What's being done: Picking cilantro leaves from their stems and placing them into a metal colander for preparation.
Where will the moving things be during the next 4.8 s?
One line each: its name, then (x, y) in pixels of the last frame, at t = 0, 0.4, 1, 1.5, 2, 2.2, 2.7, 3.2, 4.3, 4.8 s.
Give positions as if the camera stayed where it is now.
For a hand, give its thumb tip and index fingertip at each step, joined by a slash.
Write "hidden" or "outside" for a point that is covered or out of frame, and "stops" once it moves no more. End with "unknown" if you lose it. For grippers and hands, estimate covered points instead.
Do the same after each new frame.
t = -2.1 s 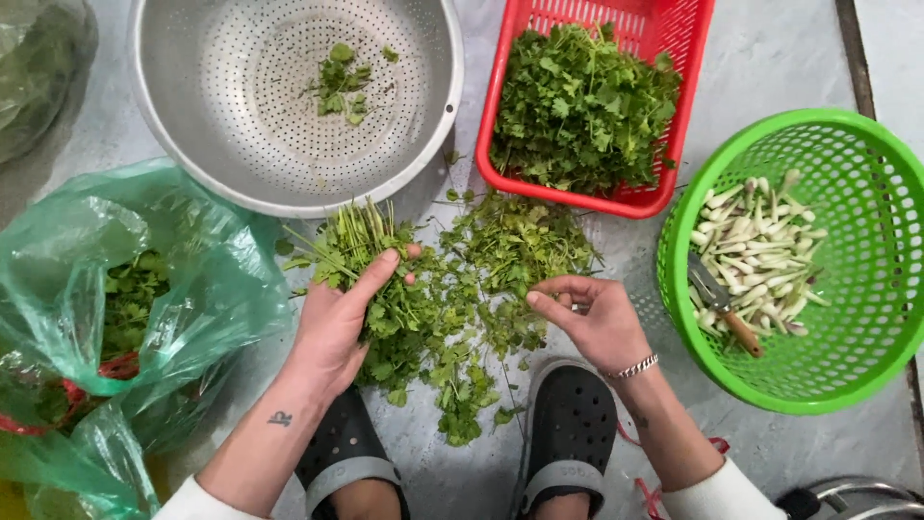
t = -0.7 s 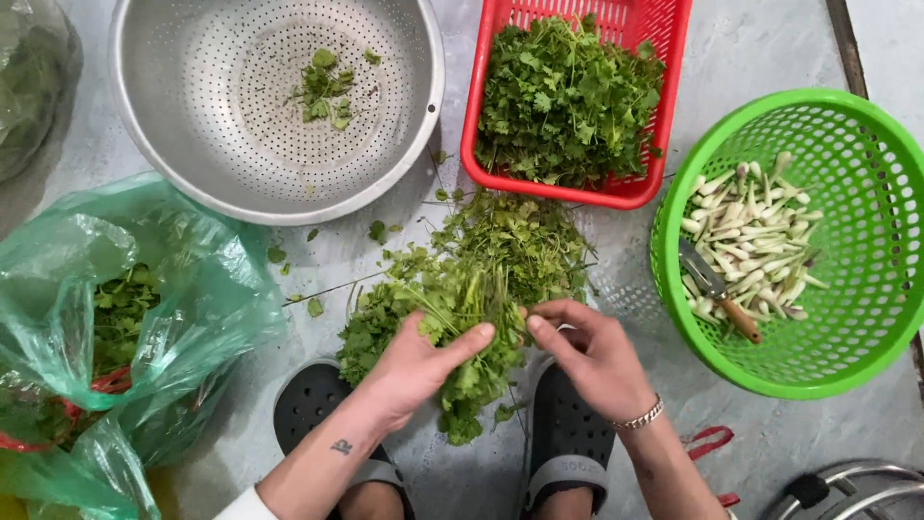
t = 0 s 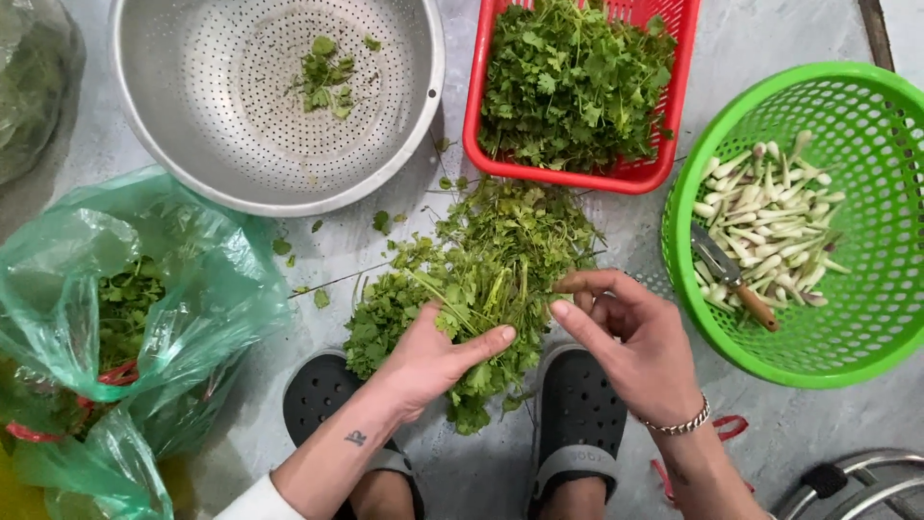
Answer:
left hand: (507, 336)/(434, 308) (519, 333)/(451, 307) (522, 351)/(463, 311) (525, 344)/(504, 325) (498, 327)/(502, 324) (498, 328)/(498, 321) (492, 325)/(502, 321) (496, 332)/(501, 326) (505, 325)/(459, 298) (510, 320)/(471, 292)
right hand: (557, 312)/(561, 288) (551, 319)/(551, 302) (549, 319)/(537, 298) (543, 309)/(537, 287) (536, 322)/(538, 297) (531, 323)/(538, 297) (565, 288)/(568, 267) (565, 279)/(572, 265) (577, 296)/(577, 298) (550, 324)/(548, 328)

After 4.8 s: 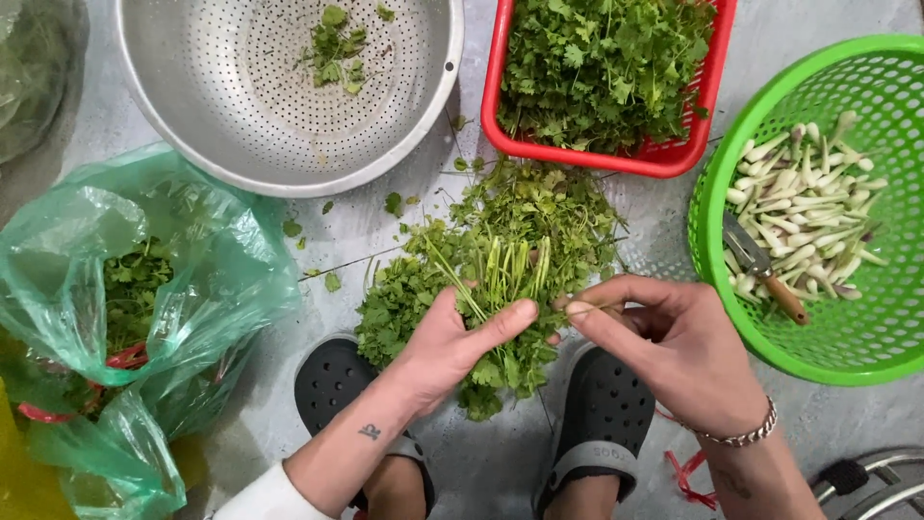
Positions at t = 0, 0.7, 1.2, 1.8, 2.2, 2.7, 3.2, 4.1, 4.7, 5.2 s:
bunch of cilantro: (508, 311) (511, 314) (517, 319) (518, 319) (507, 322) (514, 318) (537, 320) (580, 321) (587, 314) (574, 322)
left hand: (529, 310)/(485, 278) (543, 332)/(470, 288) (551, 339)/(543, 295) (556, 353)/(550, 289) (521, 314)/(499, 290) (506, 281)/(533, 275) (547, 343)/(561, 292) (515, 278)/(539, 261) (527, 303)/(513, 242) (558, 323)/(574, 262)
right hand: (571, 315)/(568, 319) (584, 304)/(585, 300) (589, 299)/(582, 275) (555, 340)/(564, 287) (539, 373)/(547, 328) (581, 342)/(600, 294) (551, 319)/(560, 255) (625, 281)/(560, 265) (616, 299)/(571, 276) (571, 318)/(568, 273)

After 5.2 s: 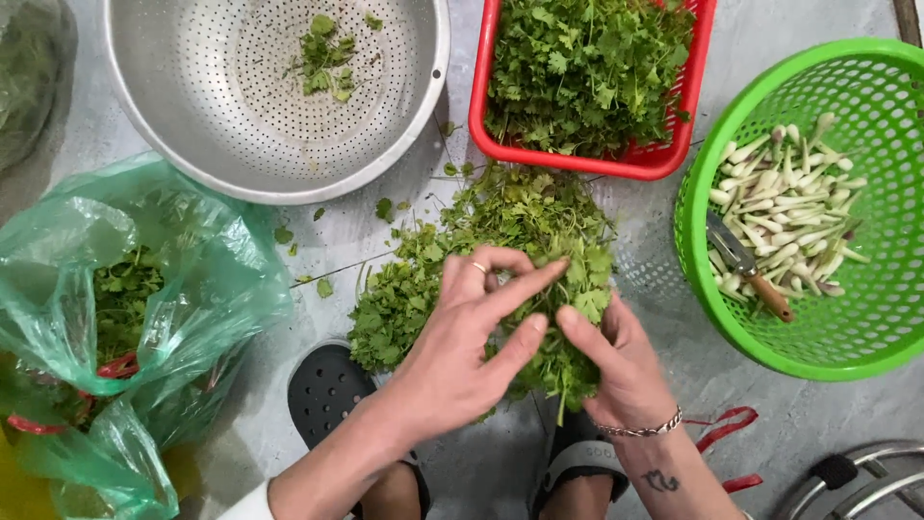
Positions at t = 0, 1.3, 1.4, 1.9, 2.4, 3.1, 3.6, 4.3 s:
bunch of cilantro: (563, 321) (542, 316) (542, 318) stops
left hand: (545, 321)/(561, 262) (509, 304)/(489, 296) (510, 297)/(490, 283) (552, 323)/(535, 238) (557, 332)/(541, 294) (535, 330)/(518, 264) (529, 332)/(515, 274) (527, 331)/(513, 270)
right hand: (560, 317)/(557, 273) (584, 303)/(567, 257) (578, 309)/(567, 255) (587, 310)/(581, 260) (580, 319)/(588, 239) (560, 319)/(574, 291) (571, 309)/(580, 299) (580, 306)/(588, 298)

